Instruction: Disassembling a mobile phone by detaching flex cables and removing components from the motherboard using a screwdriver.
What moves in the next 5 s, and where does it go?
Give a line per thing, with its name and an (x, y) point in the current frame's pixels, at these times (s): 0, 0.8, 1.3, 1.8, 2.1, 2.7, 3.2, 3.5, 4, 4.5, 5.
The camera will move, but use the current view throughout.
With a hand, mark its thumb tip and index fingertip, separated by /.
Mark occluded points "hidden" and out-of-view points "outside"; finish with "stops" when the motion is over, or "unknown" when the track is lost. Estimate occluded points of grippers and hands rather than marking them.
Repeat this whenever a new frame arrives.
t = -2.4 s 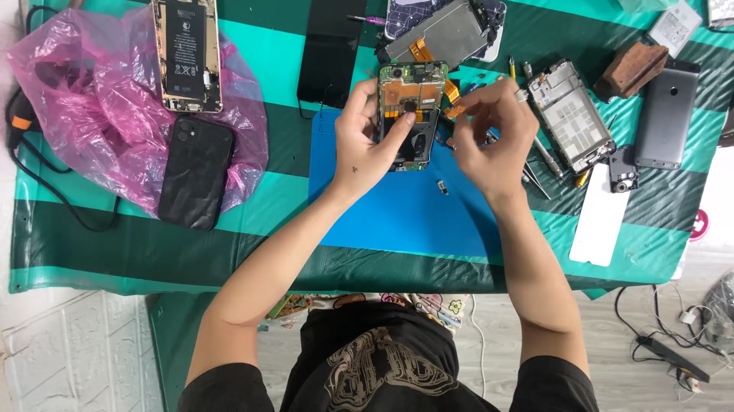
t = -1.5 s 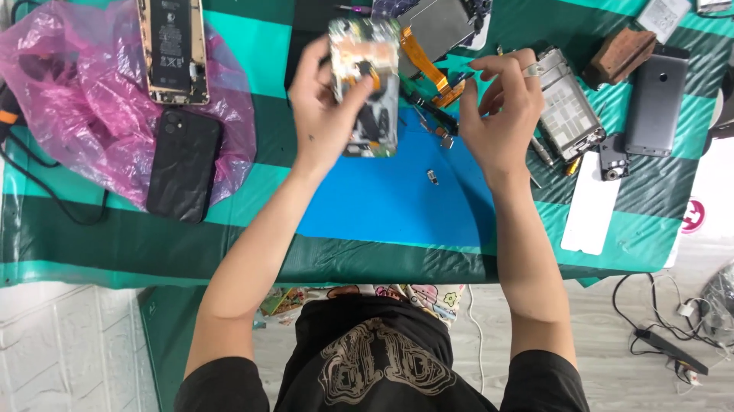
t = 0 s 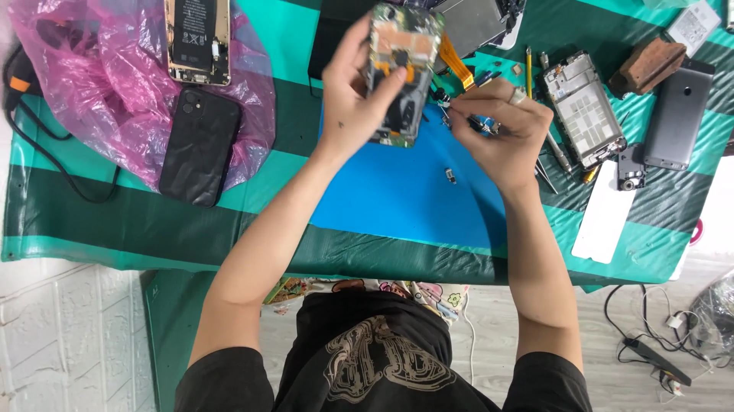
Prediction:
opened phone chassis with motherboard: (400, 76) (429, 135) (423, 145) (422, 147) (419, 148) stops
left hand: (405, 72)/(379, 17) (424, 131)/(448, 79) (422, 136)/(450, 97) (420, 135)/(447, 100) (421, 135)/(447, 98) (418, 136)/(450, 104) (419, 137)/(448, 103) (420, 138)/(450, 109) (428, 140)/(452, 101) (424, 140)/(453, 101) (438, 136)/(450, 90)
right hand: (451, 105)/(451, 109) (502, 88)/(479, 77) (486, 94)/(489, 91) (466, 97)/(463, 94) (447, 115)/(446, 112) (442, 121)/(431, 108) (437, 121)/(425, 117) (436, 125)/(426, 111) (433, 130)/(430, 121) (434, 137)/(431, 127) (431, 140)/(442, 106)

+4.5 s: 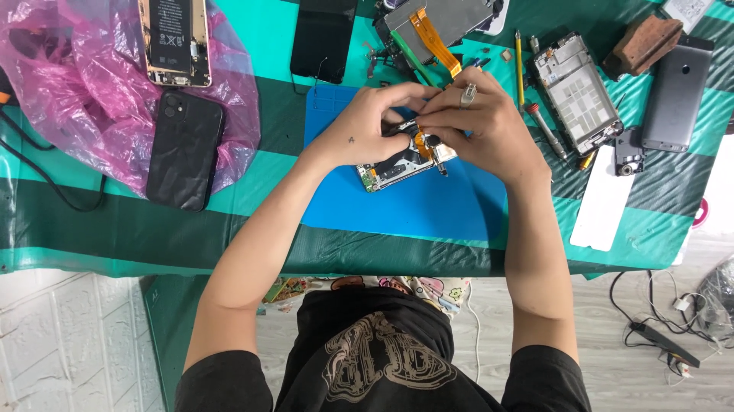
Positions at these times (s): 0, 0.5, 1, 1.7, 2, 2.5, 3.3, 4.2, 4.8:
opened phone chassis with motherboard: (409, 149) (409, 147) (420, 136) (396, 110) (326, 51) (321, 45) (395, 170) (392, 164) (392, 164)
black precision screwdriver: hidden hidden hidden (446, 137) (445, 137) (477, 92) (471, 63) (492, 63) (488, 67)
left hand: (412, 133)/(440, 92) (425, 129)/(435, 80) (420, 122)/(430, 73) (393, 81)/(396, 75) (292, 13)/(305, 7) (286, 9)/(299, 1) (420, 150)/(428, 146) (421, 122)/(423, 95) (423, 105)/(427, 94)
right hand: (423, 130)/(419, 120) (419, 133)/(428, 98) (424, 122)/(439, 91) (480, 101)/(457, 67) (421, 159)/(426, 131) (480, 90)/(480, 87) (495, 53)/(492, 56) (522, 45)/(515, 62) (517, 54)/(509, 63)

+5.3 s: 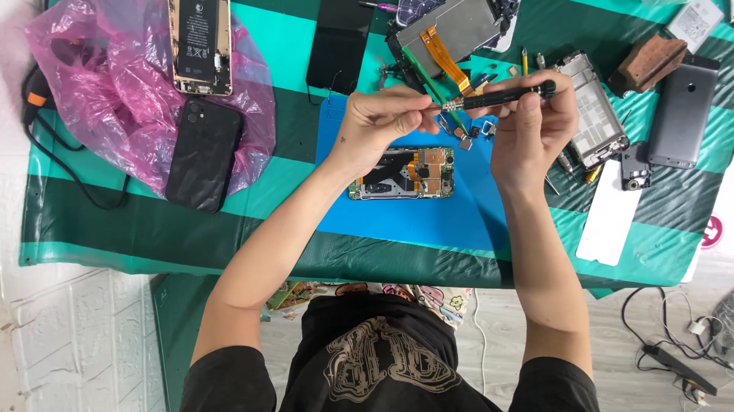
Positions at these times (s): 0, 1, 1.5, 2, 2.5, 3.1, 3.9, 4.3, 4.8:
black precision screwdriver: (495, 98) (504, 111) (481, 99) (424, 115) (473, 93) (486, 90) (492, 100) (488, 110) (495, 107)
left hand: (422, 121)/(433, 102) (434, 131)/(439, 100) (377, 64)/(394, 46) (346, 53)/(361, 48) (391, 97)/(408, 95) (429, 117)/(430, 109) (420, 118)/(423, 103) (422, 117)/(426, 107) (438, 123)/(441, 114)
right hand: (528, 95)/(522, 85) (535, 115)/(538, 101) (501, 89)/(506, 84) (430, 109)/(437, 105) (494, 82)/(492, 82) (512, 77)/(508, 79) (522, 100)/(524, 89) (511, 109)/(519, 108) (494, 100)/(543, 83)

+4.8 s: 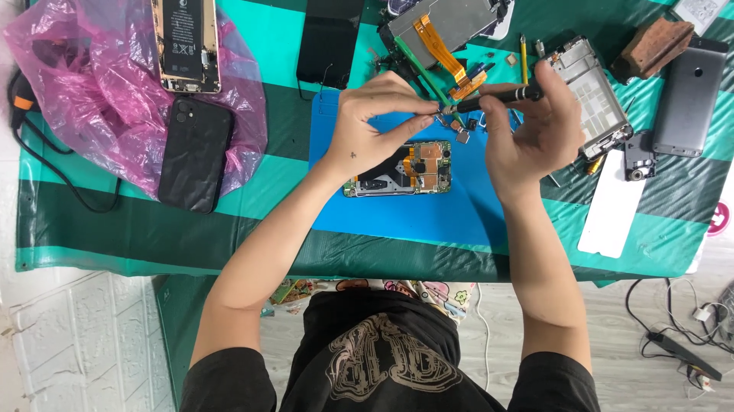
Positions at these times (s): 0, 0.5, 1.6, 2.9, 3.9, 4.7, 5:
black precision screwdriver: (491, 101) (498, 102) (434, 131) (420, 135) hidden (424, 130) (424, 130)
left hand: (434, 118)/(436, 108) (435, 123)/(437, 109) (404, 140)/(446, 92) (421, 141)/(446, 105) (409, 133)/(428, 127) (417, 133)/(439, 106) (411, 135)/(440, 102)
right hand: (491, 92)/(541, 74) (465, 105)/(548, 77) (414, 146)/(435, 113) (408, 148)/(416, 121) (419, 137)/(408, 122) (410, 135)/(418, 116) (416, 135)/(412, 120)

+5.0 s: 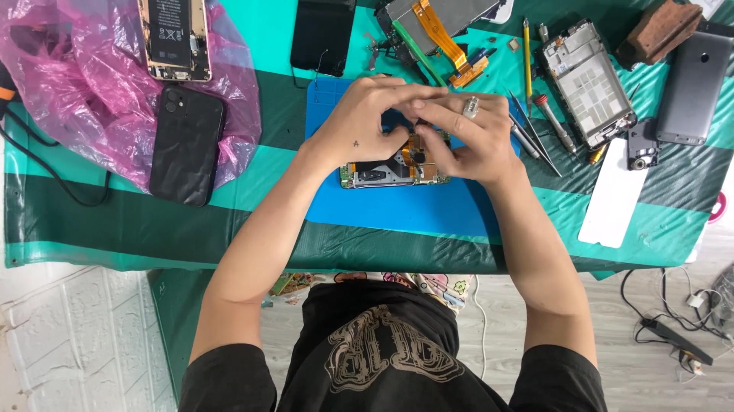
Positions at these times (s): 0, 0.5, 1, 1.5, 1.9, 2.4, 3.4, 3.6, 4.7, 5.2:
black precision screwdriver: (425, 117) (425, 117) (425, 117) (424, 118) hidden hidden (450, 102) (499, 70) (486, 71) (479, 79)
left hand: (411, 123)/(441, 88) (420, 120)/(442, 91) (413, 125)/(419, 118) (408, 122)/(421, 114) (410, 122)/(432, 106) (417, 121)/(435, 107) (402, 117)/(428, 115) (388, 80)/(413, 70) (440, 123)/(435, 101) (442, 121)/(425, 109)
right hand: (417, 123)/(413, 107) (404, 125)/(422, 101) (403, 136)/(423, 98) (415, 120)/(415, 103) (411, 122)/(416, 107) (404, 125)/(416, 110) (433, 103)/(441, 89) (493, 64)/(522, 45) (479, 70)/(518, 40) (469, 78)/(509, 48)

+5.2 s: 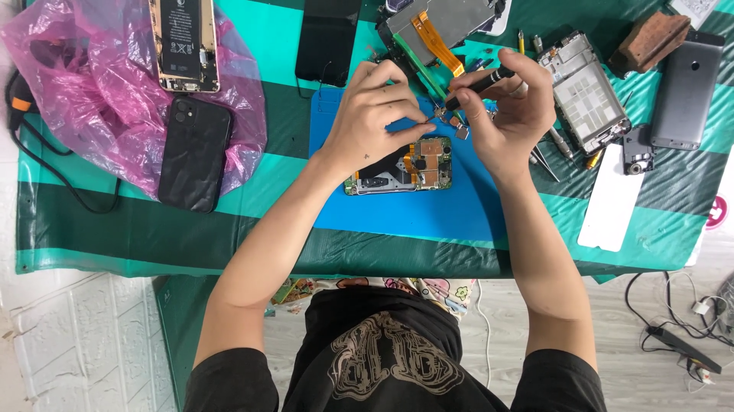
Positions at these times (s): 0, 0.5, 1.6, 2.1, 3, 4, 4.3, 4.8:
black precision screwdriver: (474, 89) (465, 97) (513, 77) (507, 78) (543, 61) stops
left hand: (440, 130)/(423, 119) (437, 122)/(416, 119) (418, 117)/(424, 110) (424, 119)/(427, 106) (430, 106)/(432, 113) (420, 107)/(422, 111) (412, 106)/(417, 109) (397, 187)/(397, 185)
right hand: (464, 89)/(501, 61) (452, 98)/(489, 73) (496, 71)/(547, 54) (489, 74)/(541, 54) (534, 55)/(600, 39) (539, 54)/(599, 39) (540, 51)/(598, 42) (548, 49)/(610, 38)

